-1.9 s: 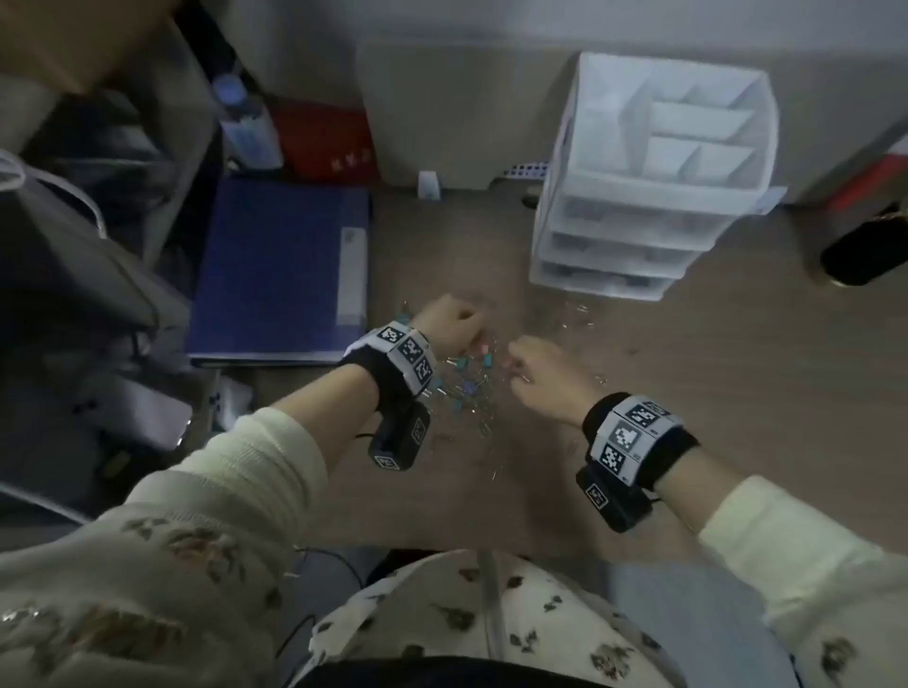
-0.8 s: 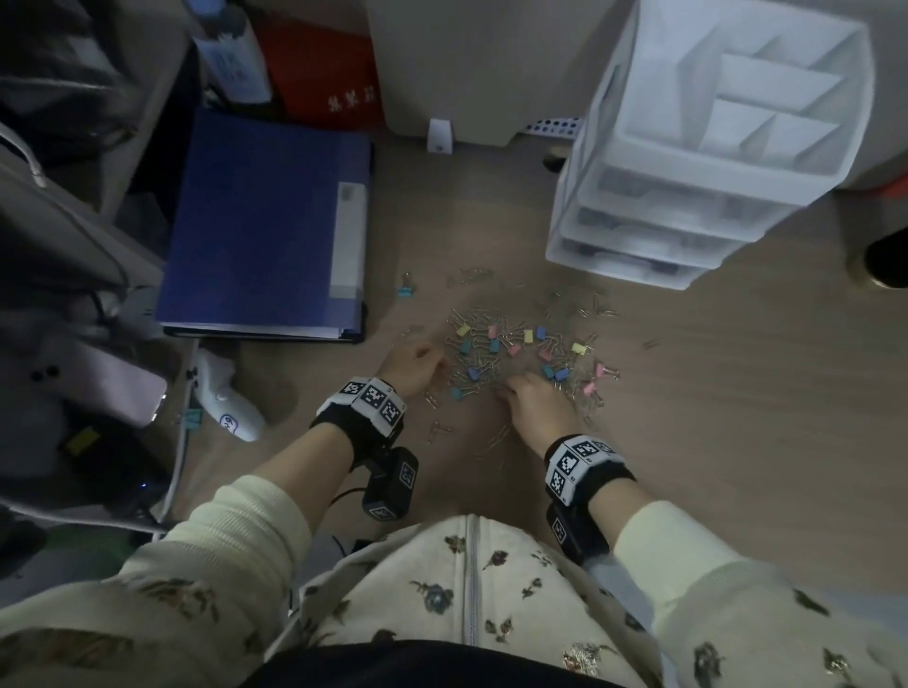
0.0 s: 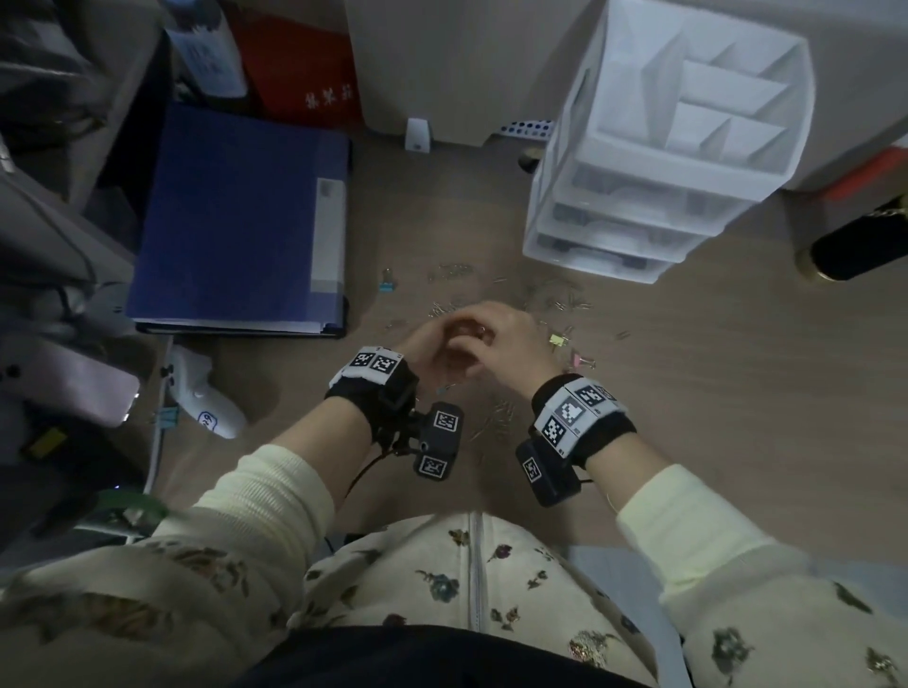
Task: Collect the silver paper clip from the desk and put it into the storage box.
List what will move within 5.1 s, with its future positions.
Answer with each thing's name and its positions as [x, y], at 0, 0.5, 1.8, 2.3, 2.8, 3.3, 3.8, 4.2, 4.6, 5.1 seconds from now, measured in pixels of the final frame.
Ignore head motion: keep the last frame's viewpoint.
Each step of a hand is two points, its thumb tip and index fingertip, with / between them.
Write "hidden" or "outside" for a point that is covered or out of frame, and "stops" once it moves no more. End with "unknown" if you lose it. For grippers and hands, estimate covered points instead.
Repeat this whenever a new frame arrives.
bunch of silver paper clips: hidden [422, 385] hidden [447, 391] [443, 389] [442, 389] [436, 388] [431, 391] [433, 392] [445, 385]
left hand: [469, 320]/[481, 334] [422, 366]/[440, 372] [467, 356]/[483, 362] [454, 369]/[467, 374] [447, 366]/[462, 372] [447, 364]/[461, 373] [452, 371]/[458, 373] [442, 371]/[451, 375] [441, 370]/[454, 376] [457, 356]/[480, 357]
right hand: [453, 339]/[448, 321] [477, 453]/[495, 393] [468, 370]/[455, 361] [540, 404]/[542, 382] [536, 395]/[555, 380] [514, 406]/[517, 399] [478, 413]/[502, 386] [498, 417]/[483, 390] [498, 413]/[488, 391] [454, 353]/[447, 339]

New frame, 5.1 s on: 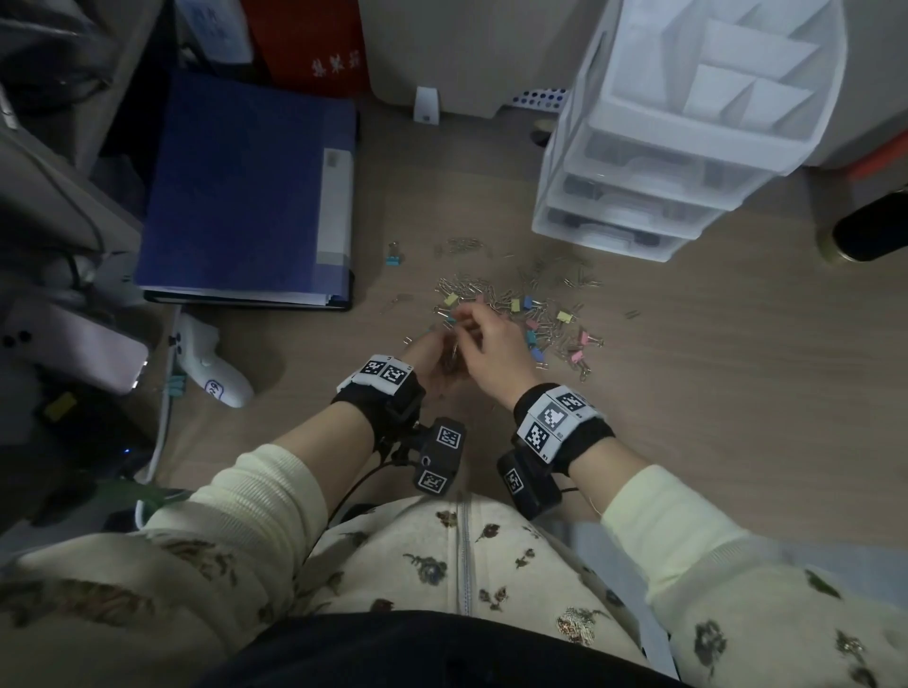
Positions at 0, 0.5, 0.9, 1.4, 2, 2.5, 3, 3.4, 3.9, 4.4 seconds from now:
bunch of silver paper clips: [450, 359] [439, 359] [424, 358] [407, 362] [431, 351] [456, 339] [532, 209] [665, 25] [647, 75] [647, 75]
left hand: [463, 330]/[486, 331] [452, 334]/[462, 342] [425, 336]/[439, 342] [409, 343]/[424, 348] [440, 335]/[454, 340] [466, 313]/[482, 319] [549, 177]/[560, 184] outside [616, 35]/[643, 32] [441, 250]/[454, 243]
right hand: [459, 327]/[453, 313] [485, 355]/[491, 333] [484, 386]/[490, 375] [474, 367]/[475, 355] [478, 348]/[483, 349] [474, 320]/[467, 322] [601, 215]/[583, 214] [723, 57]/[707, 44] [635, 147]/[619, 141] [501, 328]/[488, 319]

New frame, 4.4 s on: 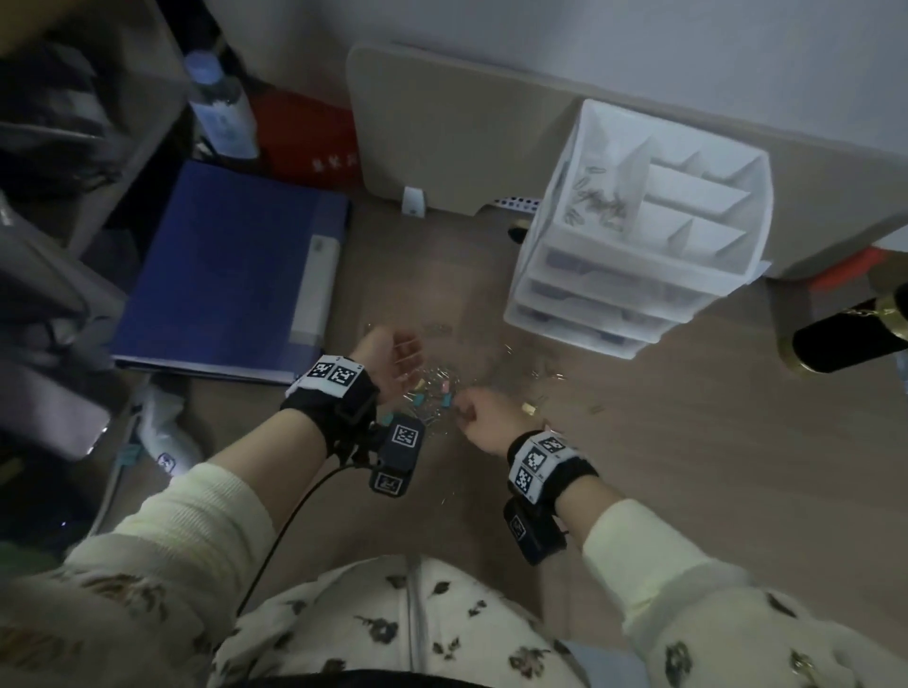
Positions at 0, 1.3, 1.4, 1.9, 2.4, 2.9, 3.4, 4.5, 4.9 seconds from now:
bunch of silver paper clips: hidden hidden hidden [399, 364] [386, 366] [394, 368] [391, 368] [379, 367] [408, 366]
left hand: [407, 341]/[420, 336] [395, 349]/[408, 352] [403, 350]/[421, 354] [406, 352]/[414, 354] [394, 348]/[401, 349] [399, 354]/[408, 354] [401, 352]/[408, 350] [377, 347]/[389, 352] [411, 341]/[432, 344]
right hand: [463, 418]/[452, 407] [457, 351]/[443, 349] [448, 341]/[439, 334] [433, 324]/[424, 316] [447, 341]/[440, 330] [431, 347]/[432, 346] [405, 336]/[397, 332] [430, 353]/[438, 362] [412, 332]/[408, 340]

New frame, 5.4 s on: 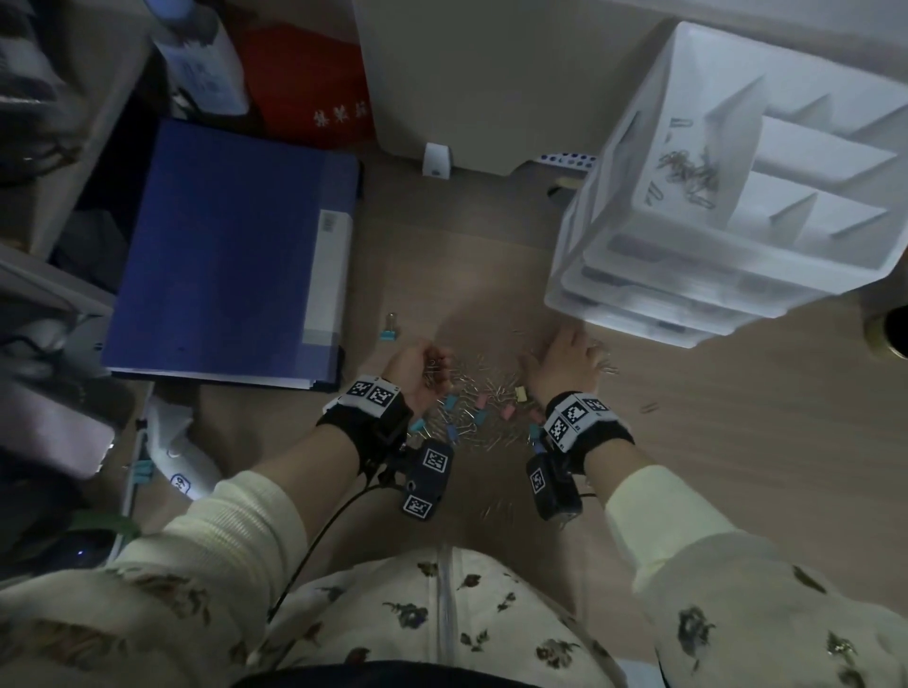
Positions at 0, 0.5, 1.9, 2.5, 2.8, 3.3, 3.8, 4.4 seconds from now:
bunch of silver paper clips: [434, 370] [436, 371] [433, 381] [439, 380] [434, 394] [422, 401] [420, 398] [411, 396]
left hand: [433, 346]/[446, 354] [437, 348]/[452, 356] [439, 363]/[444, 370] [444, 363]/[454, 365] [441, 372]/[457, 373] [429, 379]/[441, 387] [425, 379]/[440, 386] [419, 378]/[429, 382]
right hand: [524, 355]/[563, 336] [523, 355]/[522, 343] [495, 392]/[492, 386] [463, 365]/[458, 362] [448, 384]/[439, 367] [483, 422]/[474, 402] [498, 402]/[496, 400] [474, 374]/[472, 361]

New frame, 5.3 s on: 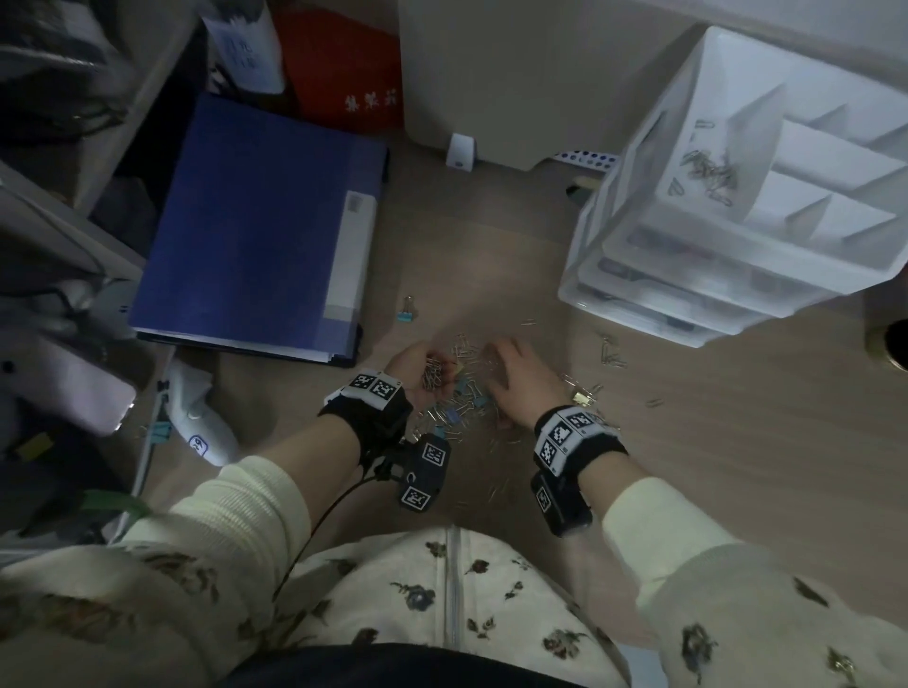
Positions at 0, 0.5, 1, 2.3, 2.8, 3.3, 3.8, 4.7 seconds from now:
bunch of silver paper clips: [434, 373] [433, 371] [437, 369] [465, 376] [463, 375] [463, 375] [465, 372] [489, 372]
left hand: [443, 357]/[452, 362] [439, 353]/[449, 358] [444, 354]/[454, 360] [474, 355]/[474, 361] [471, 354]/[480, 360] [472, 354]/[481, 360] [471, 349]/[482, 356] [502, 360]/[524, 361]
right hand: [488, 378]/[488, 343] [478, 372]/[467, 356] [502, 364]/[498, 359] [555, 373]/[568, 362] [535, 370]/[536, 367] [546, 374]/[531, 356] [555, 371]/[563, 380] [498, 370]/[500, 372]

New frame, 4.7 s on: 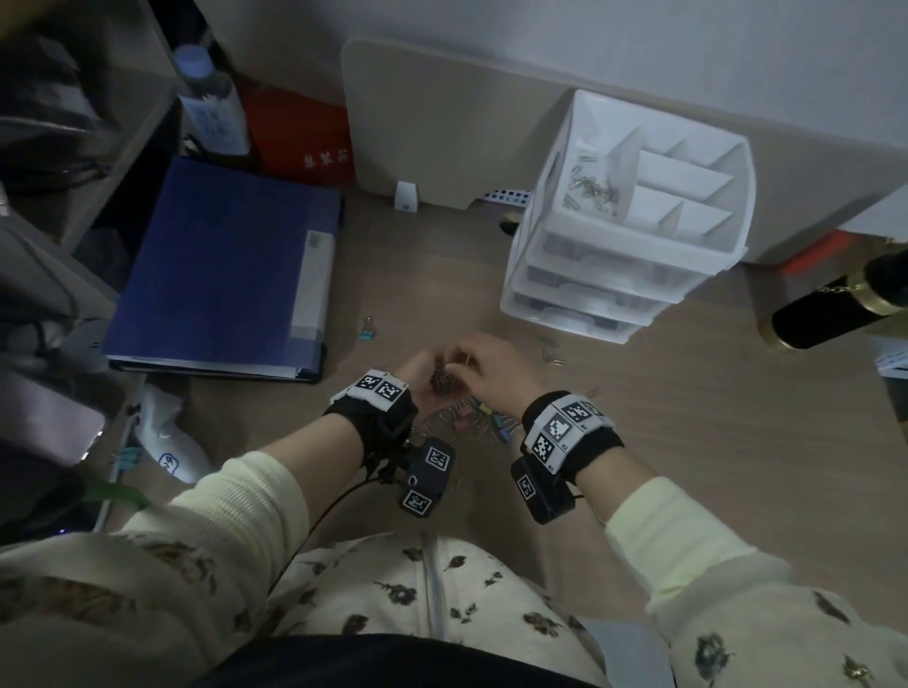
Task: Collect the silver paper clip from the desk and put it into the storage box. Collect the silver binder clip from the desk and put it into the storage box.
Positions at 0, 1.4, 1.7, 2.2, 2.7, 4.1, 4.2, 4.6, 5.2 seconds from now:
bunch of silver paper clips: [444, 377] [595, 168] [595, 187] stops
left hand: [451, 358]/[470, 356] [609, 108]/[625, 134] [607, 128]/[632, 151] [483, 305]/[497, 313] [441, 376]/[446, 384] [418, 368]/[427, 374] [418, 368]/[428, 374] [427, 365]/[437, 375] [441, 369]/[452, 379]
right hand: [446, 362]/[449, 365] [629, 180]/[623, 178] [619, 220]/[609, 205] [538, 382]/[521, 376] [502, 417]/[499, 404] [502, 380]/[507, 383] [503, 380]/[508, 383] [495, 377]/[494, 381] [477, 356]/[475, 351]

